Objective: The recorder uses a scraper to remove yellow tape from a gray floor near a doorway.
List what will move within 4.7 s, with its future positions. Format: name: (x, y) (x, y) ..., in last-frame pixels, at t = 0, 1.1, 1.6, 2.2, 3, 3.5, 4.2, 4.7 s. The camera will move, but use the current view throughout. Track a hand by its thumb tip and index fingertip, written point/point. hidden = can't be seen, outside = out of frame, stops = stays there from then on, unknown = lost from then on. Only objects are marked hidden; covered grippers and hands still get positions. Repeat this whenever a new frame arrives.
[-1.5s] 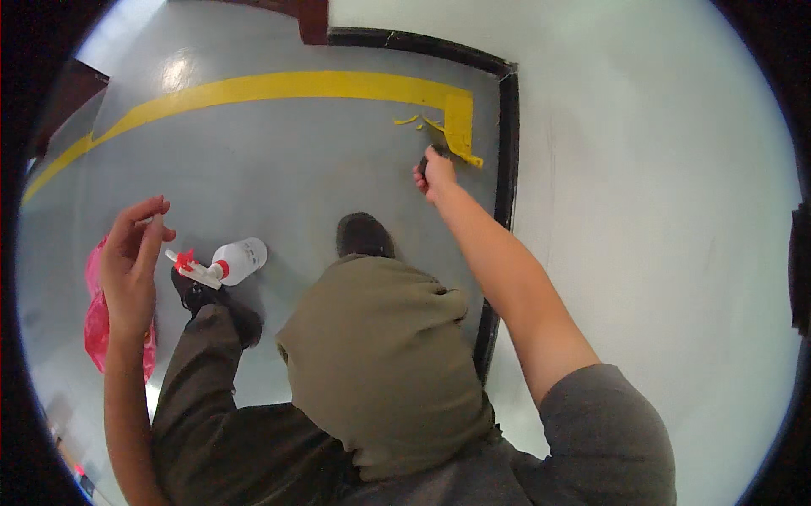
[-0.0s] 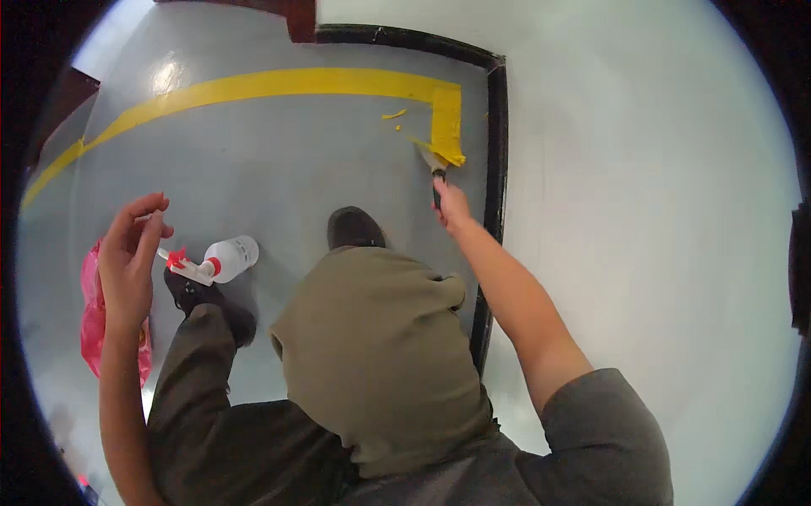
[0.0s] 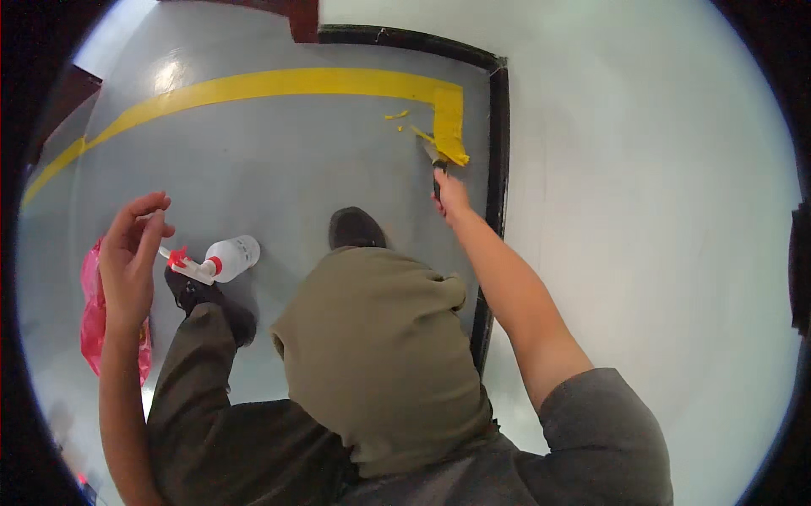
metal scraper with black and yellow handle: (438, 162) (412, 138) (424, 155) (428, 117) (414, 113) (418, 91) (101, 290) (164, 355)
pink plastic bag of tape scraps: (99, 316) (99, 316) (99, 316) (99, 316) (99, 316) (104, 334) (115, 344) (137, 354)
thin scrap of yellow tape: (423, 135) (391, 108) (399, 129) (396, 99) (386, 87) (373, 68) (105, 323) hidden
left hand: (153, 219)/(159, 199) (138, 223)/(142, 203) (129, 227)/(131, 203) (137, 221)/(142, 202) (124, 206)/(126, 190) (116, 369)/(114, 376) (144, 384)/(139, 379) (177, 393)/(167, 383)
right hand: (436, 173)/(433, 186) (410, 150)/(409, 163) (423, 159)/(424, 176) (434, 122)/(440, 132) (424, 120)/(426, 133) (434, 101)/(436, 118) (100, 291)/(121, 264) (164, 358)/(174, 340)

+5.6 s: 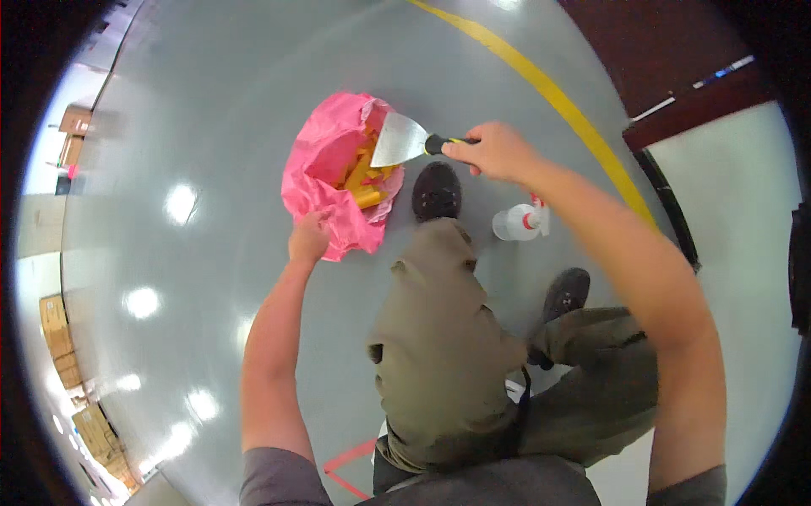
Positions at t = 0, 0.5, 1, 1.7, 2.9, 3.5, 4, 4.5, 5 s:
metal scraper with black and yellow handle: (428, 144) (703, 220) (599, 329) (635, 302) (655, 275) (646, 291) (609, 324) (596, 358) (643, 301)
pink plastic bag of tape scraps: (343, 172) (387, 177) (429, 139) stops
peeled length of yellow floor tape: (646, 286) (646, 286) (646, 286) (652, 289) (667, 262) stops
left hand: (328, 224)/(326, 210) (379, 90)/(386, 91) (579, 135)/(586, 140) (605, 219)/(614, 227) (580, 219)/(589, 225) (576, 224)/(580, 229) (567, 210)/(575, 216) (571, 201)/(580, 207) (566, 209)/(574, 216)
right hand: (448, 148)/(469, 160) (705, 249)/(694, 252) (593, 346)/(583, 353) (631, 307)/(621, 313) (657, 278)/(651, 285) (642, 295)/(633, 298) (609, 327)/(599, 332) (598, 364)/(591, 364) (643, 304)/(636, 310)

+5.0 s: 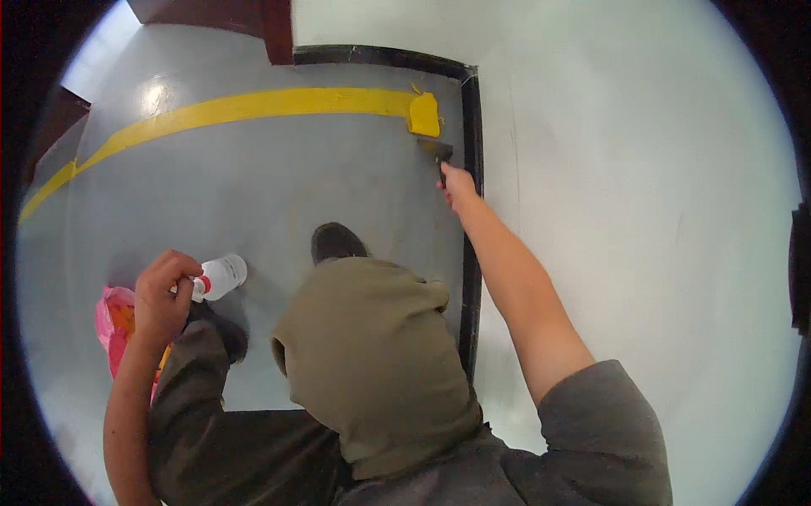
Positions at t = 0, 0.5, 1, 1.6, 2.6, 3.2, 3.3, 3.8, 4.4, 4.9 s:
metal scraper with black and yellow handle: (440, 161) (440, 209) (440, 236) (437, 172) (431, 216) (421, 206) (423, 228) (419, 162) (422, 147) (438, 199)
right hand: (443, 163)/(441, 176) (440, 216)/(435, 226) (440, 242)/(438, 247) (437, 180)/(435, 191) (432, 240)/(432, 239) (422, 213)/(421, 222) (422, 233)/(422, 241) (421, 168)/(419, 179) (420, 155)/(418, 167) (439, 204)/(437, 211)

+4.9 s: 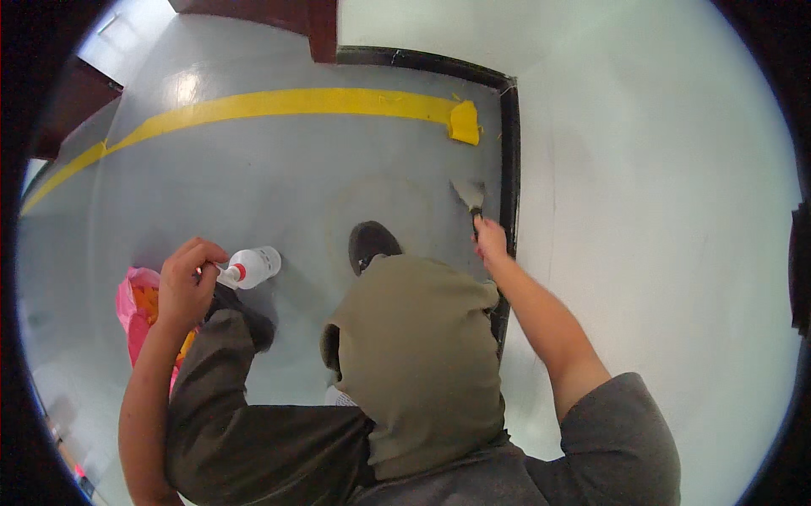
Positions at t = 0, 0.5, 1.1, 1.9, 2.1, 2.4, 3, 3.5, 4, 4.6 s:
metal scraper with black and yellow handle: (475, 209) (471, 229) (480, 176) (428, 186) (413, 223) (442, 171) (487, 159) (472, 177) (481, 142) (476, 140)
left hand: (209, 262)/(219, 258) (213, 260)/(223, 255) (223, 264)/(233, 261) (222, 260)/(232, 257) (218, 260)/(227, 258) (218, 258)/(228, 254) (222, 255)/(233, 250) (226, 243)/(237, 237) (229, 231)/(240, 225) (234, 220)/(245, 216)
right hand: (476, 214)/(473, 220) (475, 239)/(475, 248) (476, 186)/(477, 194) (415, 197)/(420, 207) (407, 228)/(411, 239) (428, 176)/(428, 190) (482, 169)/(483, 176) (474, 181)/(472, 192) (484, 147)/(482, 155) (483, 151)/(478, 162)

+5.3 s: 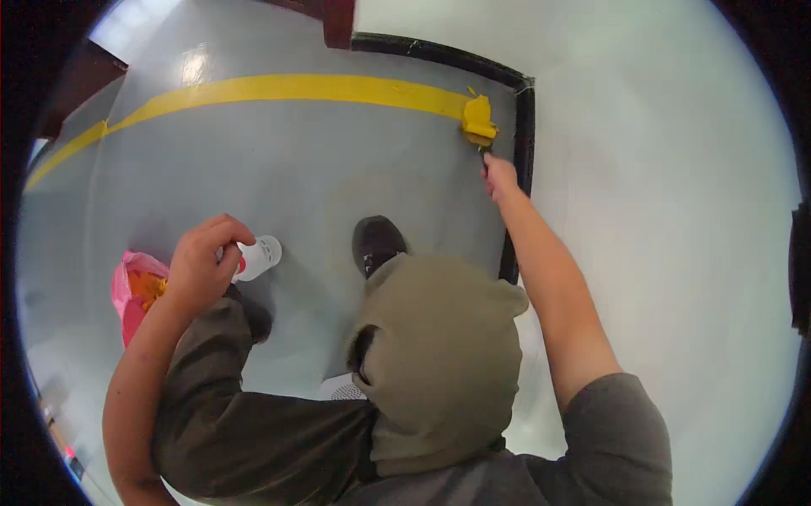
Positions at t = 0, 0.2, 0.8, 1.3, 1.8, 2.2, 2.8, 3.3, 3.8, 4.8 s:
metal scraper with black and yellow handle: (483, 149) (480, 147) (457, 178) (437, 190) (450, 209) (425, 153) (78, 189) (56, 226) (68, 200) (87, 179)
white spray bottle with red trigger: (256, 257) (256, 257) (256, 257) (256, 257) (256, 257) (256, 257) (256, 257) (218, 237) (257, 166) (502, 160)
left hand: (230, 248)/(244, 243) (235, 239)/(247, 232) (214, 229)/(221, 217) (226, 268)/(231, 257) (221, 239)/(222, 243) (239, 245)/(240, 216) (85, 175)/(111, 162) (60, 219)/(80, 202) (79, 186)/(98, 178) (99, 173)/(118, 169)
right hand: (484, 154)/(482, 165) (481, 149)/(481, 159) (457, 195)/(464, 196) (451, 211)/(457, 210) (439, 226)/(446, 228) (432, 175)/(434, 179) (181, 159)/(186, 116) (233, 227)/(232, 171) (262, 133)/(256, 102) (479, 145)/(481, 142)

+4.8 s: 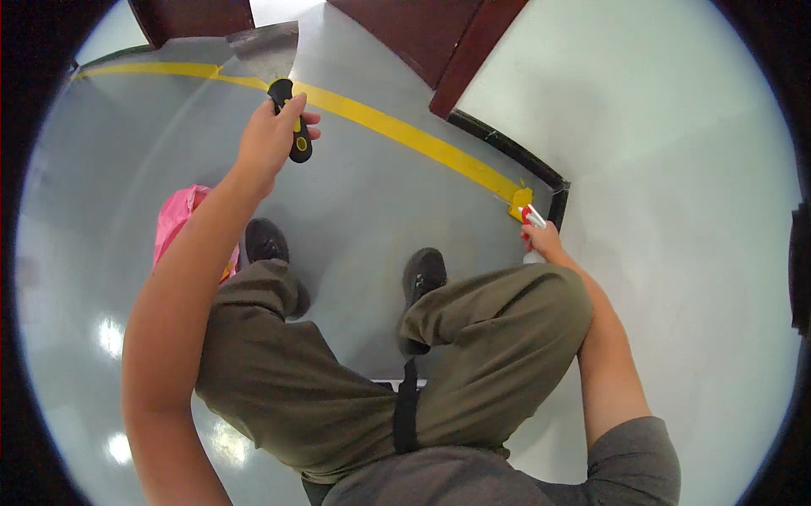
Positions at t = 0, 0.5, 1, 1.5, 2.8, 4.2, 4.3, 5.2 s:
metal scraper with black and yellow handle: (280, 89) (255, 96) (260, 89) (287, 81) (493, 89) hidden hidden (515, 217)
white spray bottle with red trigger: (536, 242) (511, 217) (451, 163) (349, 201) stops
peeled length of yellow floor tape: (521, 202) (521, 202) (521, 202) (521, 202) (521, 202) (521, 202) (521, 202) (516, 182)
small white stool: (394, 385) (394, 385) (394, 385) (394, 385) hidden (383, 331) (382, 327) hidden
left hand: (303, 93)/(302, 104) (276, 97)/(280, 107) (285, 87)/(286, 98) (308, 78)/(308, 95) (258, 136)/(260, 133) (173, 324)/(176, 324) (168, 301)/(171, 301) (343, 63)/(342, 63)
right hand: (522, 227)/(523, 226) (493, 190)/(495, 188) (430, 135)/(432, 127) (338, 193)/(346, 165) (508, 112)/(500, 136) (494, 329)/(494, 336) (495, 323)/(494, 330) (518, 221)/(512, 228)

